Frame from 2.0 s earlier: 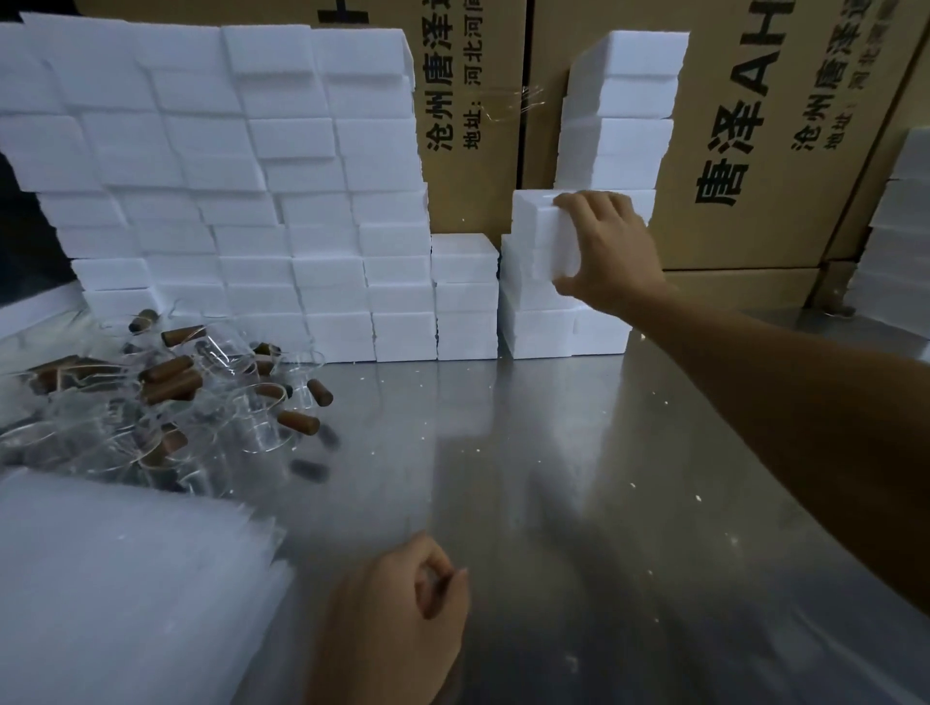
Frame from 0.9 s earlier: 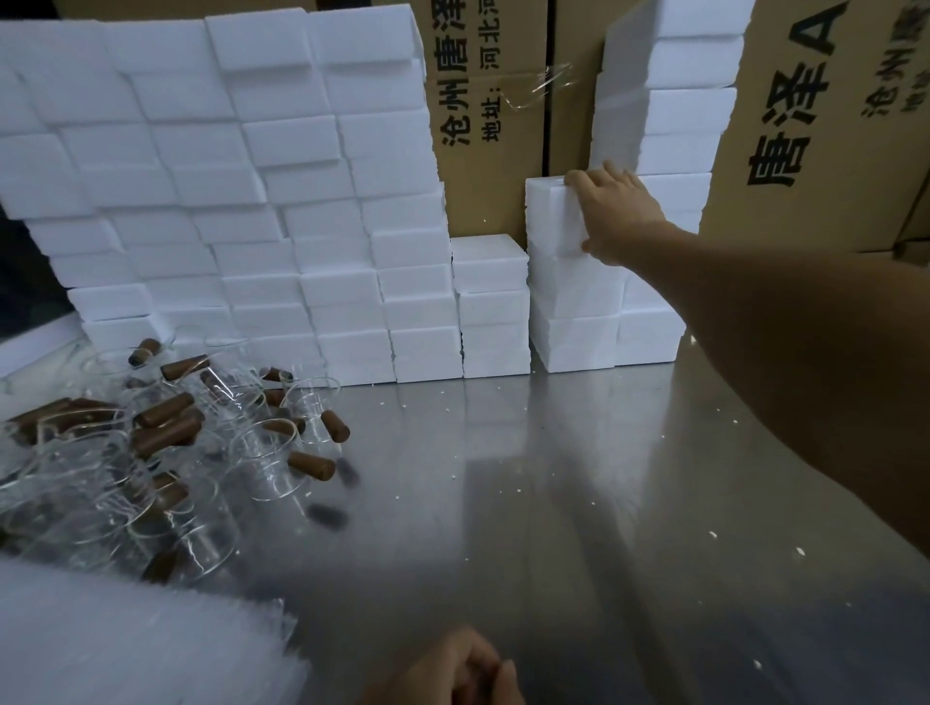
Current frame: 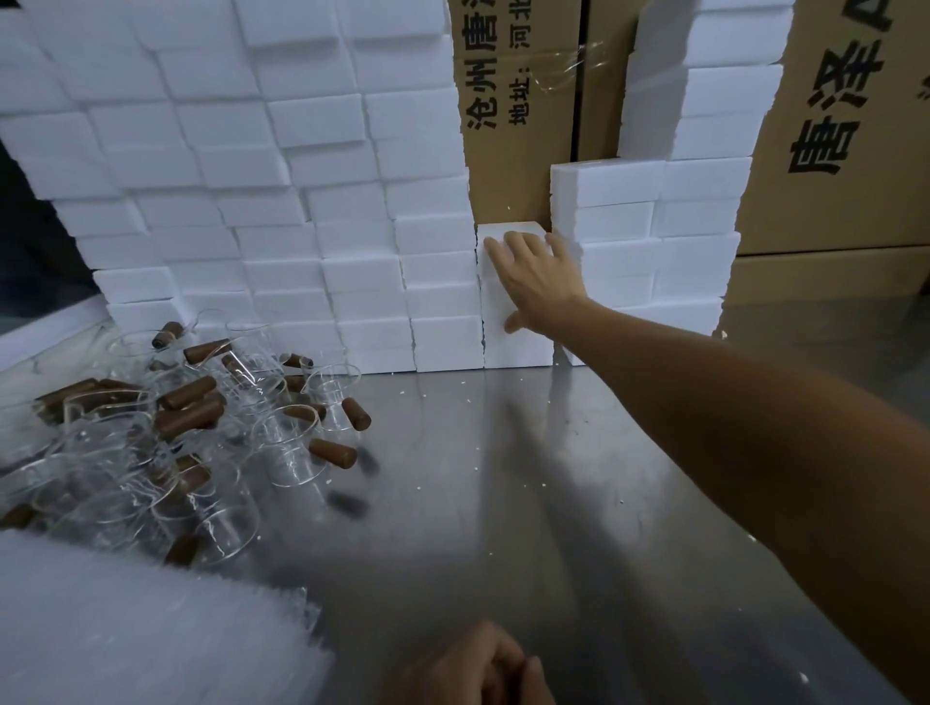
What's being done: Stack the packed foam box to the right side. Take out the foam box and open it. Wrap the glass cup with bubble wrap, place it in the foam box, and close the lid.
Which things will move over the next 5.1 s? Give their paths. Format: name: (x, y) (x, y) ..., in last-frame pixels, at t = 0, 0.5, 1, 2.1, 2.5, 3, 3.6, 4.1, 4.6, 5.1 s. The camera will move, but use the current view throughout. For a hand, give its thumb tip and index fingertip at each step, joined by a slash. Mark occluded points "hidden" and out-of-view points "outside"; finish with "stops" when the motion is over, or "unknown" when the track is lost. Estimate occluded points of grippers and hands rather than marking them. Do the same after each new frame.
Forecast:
white foam box base: (507, 301) (515, 298) (522, 290) outside outside outside outside outside stops
white foam box lid: (513, 254) (516, 252) (524, 243) (575, 682) (562, 648) (605, 665) (558, 686) stops
glass cup with wooden handle: (295, 446) (295, 446) (295, 446) (295, 446) (295, 446) (295, 446) (295, 446) (295, 446) (297, 454) (501, 517)
left hand: (554, 661)/outside (567, 661)/(531, 701) (548, 675)/(537, 627) (445, 663)/(405, 596) (447, 665)/(407, 618) (497, 701)/(478, 630) (462, 639)/(440, 588) (459, 623)/(457, 605) (450, 626)/(441, 695) (447, 619)/(452, 620)
right hand: (513, 332)/(499, 243) (501, 298)/(500, 220) (519, 315)/(516, 240) outside/(732, 599) outside/(703, 554) (690, 646)/(698, 540) (642, 642)/(650, 590) (326, 504)/(331, 454) (325, 448)/(336, 438) (585, 526)/(583, 544)

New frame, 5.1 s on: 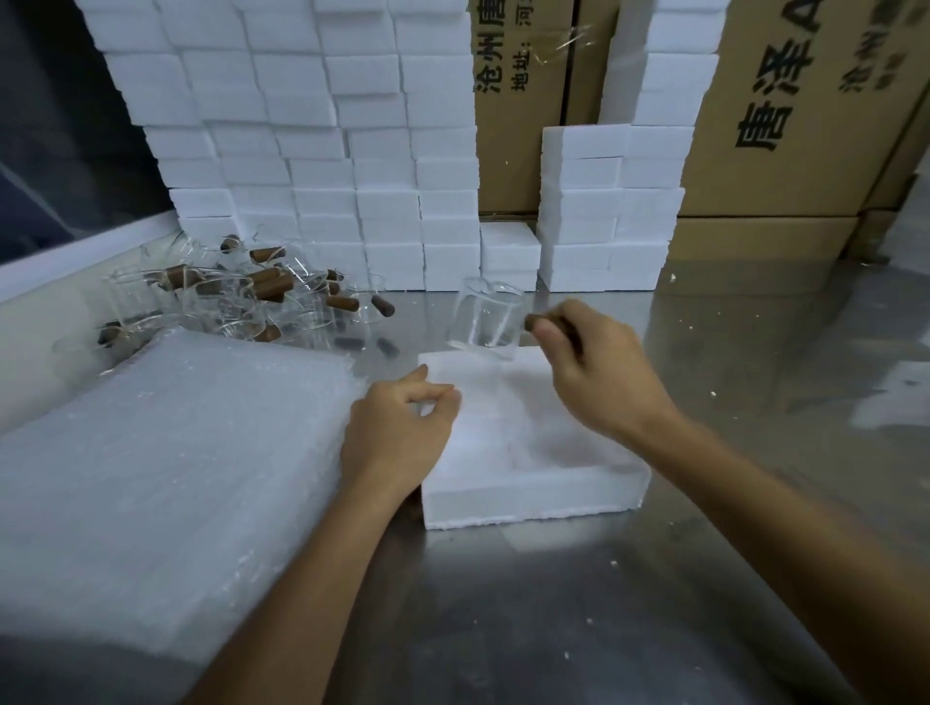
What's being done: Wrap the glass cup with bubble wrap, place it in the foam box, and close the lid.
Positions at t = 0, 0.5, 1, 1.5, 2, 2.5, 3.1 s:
glass cup with wooden handle: (491, 318) (542, 381) (562, 374) (579, 364) (619, 357) (663, 353) (663, 334)
bubble wrap sheet: (174, 458) (174, 458) (174, 458) (192, 455) (301, 354) (398, 326) (436, 347)
left hand: (455, 389)/(458, 390) (552, 425)/(527, 305) (494, 401)/(515, 289) (296, 394)/(277, 394) (400, 336)/(415, 309) (475, 347)/(474, 341) (472, 384)/(491, 370)
right hand: (539, 321)/(538, 337) (606, 376)/(586, 369) (554, 416)/(582, 332) (569, 404)/(603, 321) (577, 406)/(634, 385) (632, 355)/(644, 381) (717, 297)/(685, 350)

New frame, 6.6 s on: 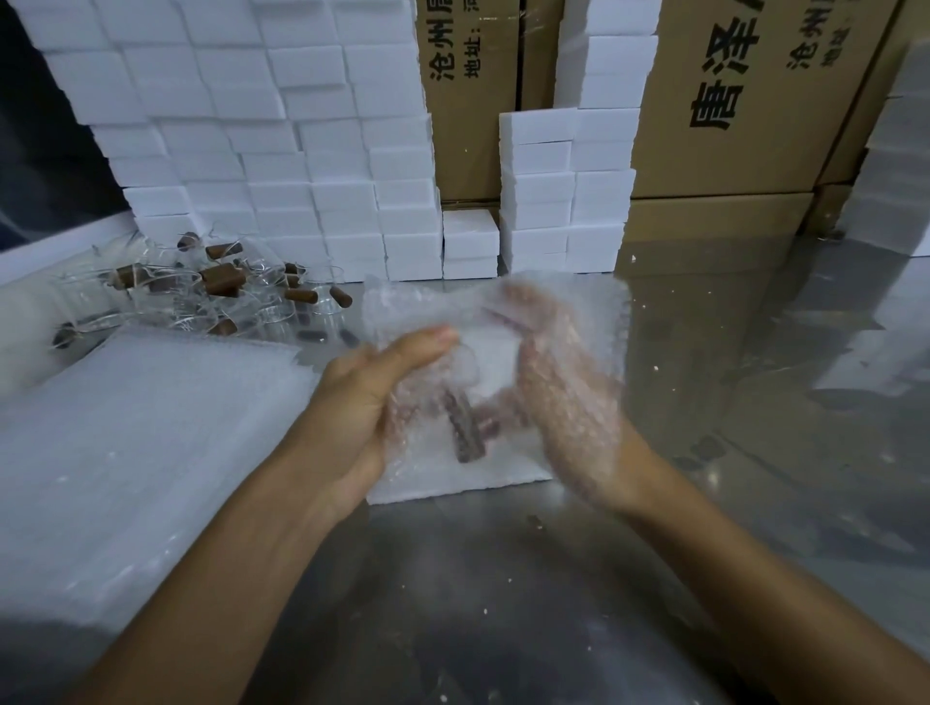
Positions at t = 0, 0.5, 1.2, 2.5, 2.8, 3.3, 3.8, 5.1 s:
glass cup with wooden handle: (440, 381) (398, 349) (495, 388) (460, 397) (473, 391) (489, 386) (489, 392) (488, 371)
bubble wrap sheet: (501, 378) (437, 282) (518, 326) (454, 375) (470, 382) (485, 392) (494, 392) (492, 358)
left hand: (459, 345)/(464, 335) (387, 304)/(399, 285) (500, 372)/(483, 351) (432, 316)/(466, 328) (436, 315)/(473, 324) (451, 358)/(434, 351) (497, 370)/(492, 375) (559, 411)/(497, 326)
right hand: (531, 339)/(488, 332) (520, 311)/(510, 325) (569, 317)/(561, 351) (503, 353)/(490, 386) (534, 321)/(557, 402) (562, 314)/(589, 383) (544, 316)/(567, 375) (562, 300)/(562, 358)

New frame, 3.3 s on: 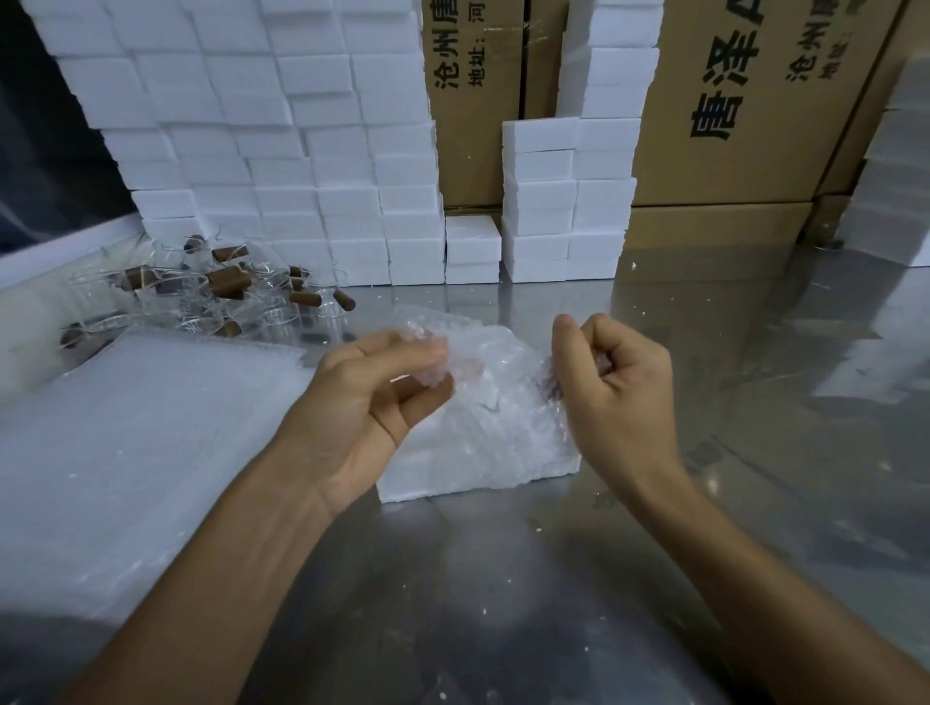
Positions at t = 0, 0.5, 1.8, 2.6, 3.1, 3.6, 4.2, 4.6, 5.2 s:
glass cup with wooden handle: (491, 390) (491, 396) (489, 375) (467, 397) (459, 402) (457, 403) (483, 402) (481, 412) (481, 374)
bubble wrap sheet: (487, 395) (496, 396) (494, 362) (469, 397) (467, 400) (461, 401) (489, 399) (489, 412) (491, 372)
left hand: (455, 362)/(438, 355) (499, 374)/(494, 379) (559, 414)/(499, 331) (510, 440)/(502, 370) (487, 340)/(470, 366) (440, 317)/(493, 355) (471, 454)/(483, 384) (474, 459)/(468, 393) (471, 424)/(464, 336)
right hand: (563, 320)/(589, 388) (546, 322)/(567, 380) (563, 306)/(562, 363) (455, 393)/(497, 445) (443, 459)/(466, 356) (470, 427)/(444, 388) (478, 472)/(479, 388) (485, 463)/(484, 390) (506, 395)/(504, 342)

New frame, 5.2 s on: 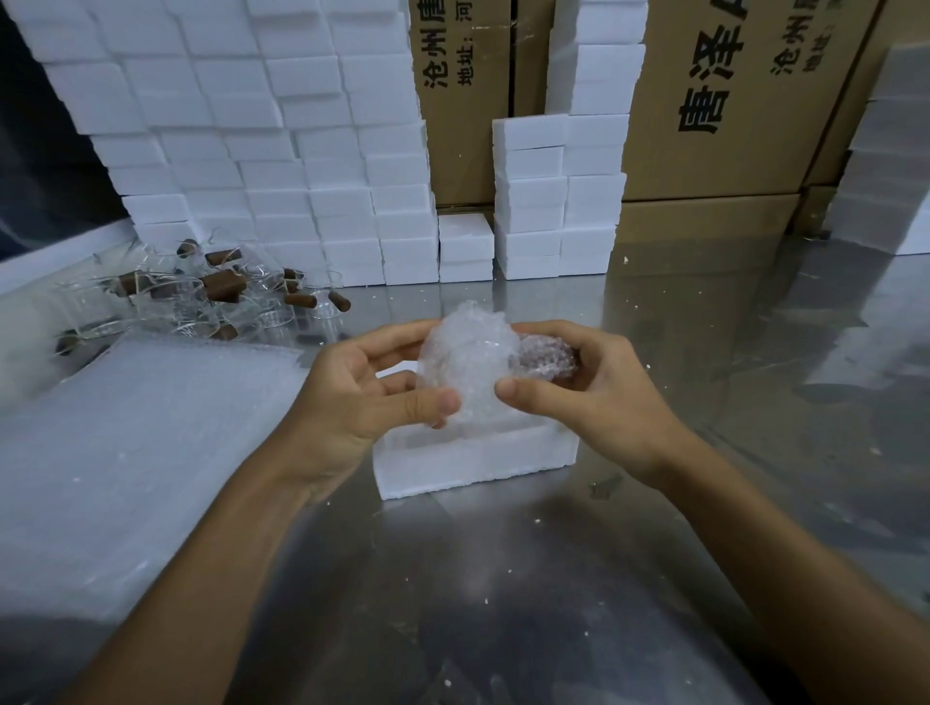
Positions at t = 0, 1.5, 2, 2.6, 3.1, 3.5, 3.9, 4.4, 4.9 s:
white foam box lid: (429, 363) (429, 363) (429, 363) (429, 363) (429, 363) (429, 363) (445, 305) (470, 369) (472, 380)
glass cup with wooden handle: (477, 369) (428, 395) (439, 396) (442, 401) (443, 402) (449, 398) (449, 398) hidden hidden
bubble wrap sheet: (487, 366) (443, 395) (451, 396) (452, 401) (453, 402) (461, 397) (461, 397) hidden hidden
left hand: (468, 418)/(459, 333) (441, 432)/(422, 357) (470, 420)/(423, 354) (468, 427)/(429, 362) (467, 420)/(430, 361) (455, 383)/(414, 345) (362, 319)/(374, 305) (386, 342)/(387, 326) (393, 343)/(400, 344)
right hand: (502, 389)/(498, 337) (499, 377)/(489, 348) (512, 377)/(505, 352) (515, 395)/(503, 377) (520, 397)/(503, 375) (516, 370)/(528, 336) (565, 307)/(548, 290) (572, 350)/(557, 328) (566, 354)/(552, 350)

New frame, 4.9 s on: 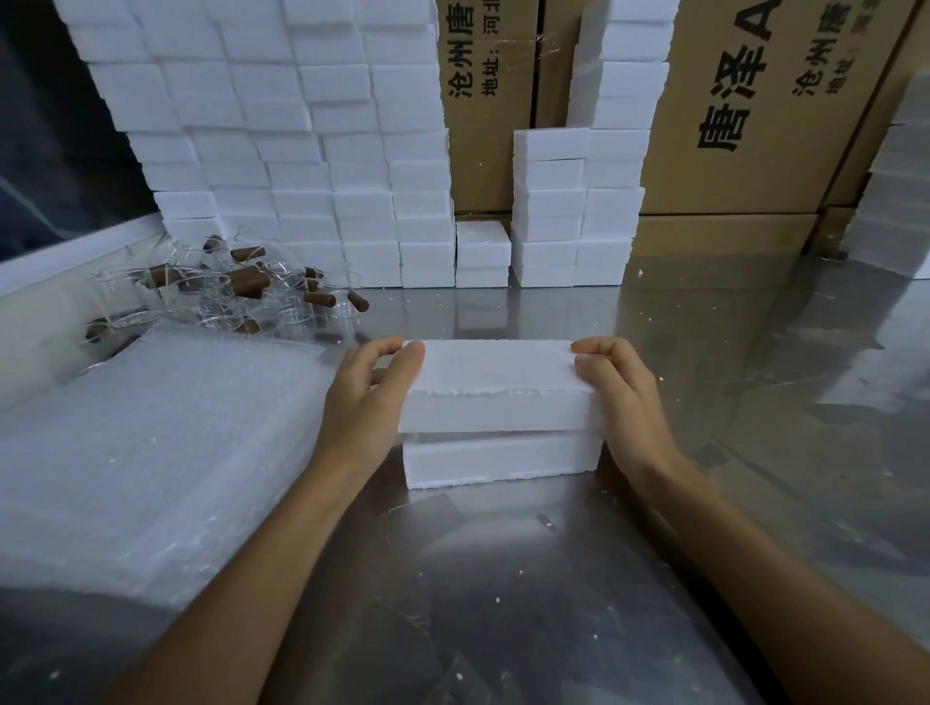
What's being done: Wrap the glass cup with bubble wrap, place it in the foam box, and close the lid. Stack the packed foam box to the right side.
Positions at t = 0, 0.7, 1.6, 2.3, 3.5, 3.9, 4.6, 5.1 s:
white foam box base: (501, 456) (502, 460) (503, 467) (513, 469) (461, 408) (475, 434) (550, 154) hidden
white foam box lid: (498, 382) (502, 392) (504, 397) (503, 397) (451, 354) (459, 371) (551, 125) hidden
left hand: (416, 344)/(421, 345) (450, 446)/(426, 346) (448, 469)/(431, 354) (447, 466)/(433, 358) (434, 356)/(404, 352) (419, 349)/(425, 373) (491, 441)/(475, 439) unknown
right hand: (584, 362)/(569, 358) (538, 399)/(546, 341) (564, 454)/(553, 354) (561, 460)/(545, 357) (517, 360)/(522, 353) (480, 447)/(475, 346) (562, 218)/(596, 125) unknown

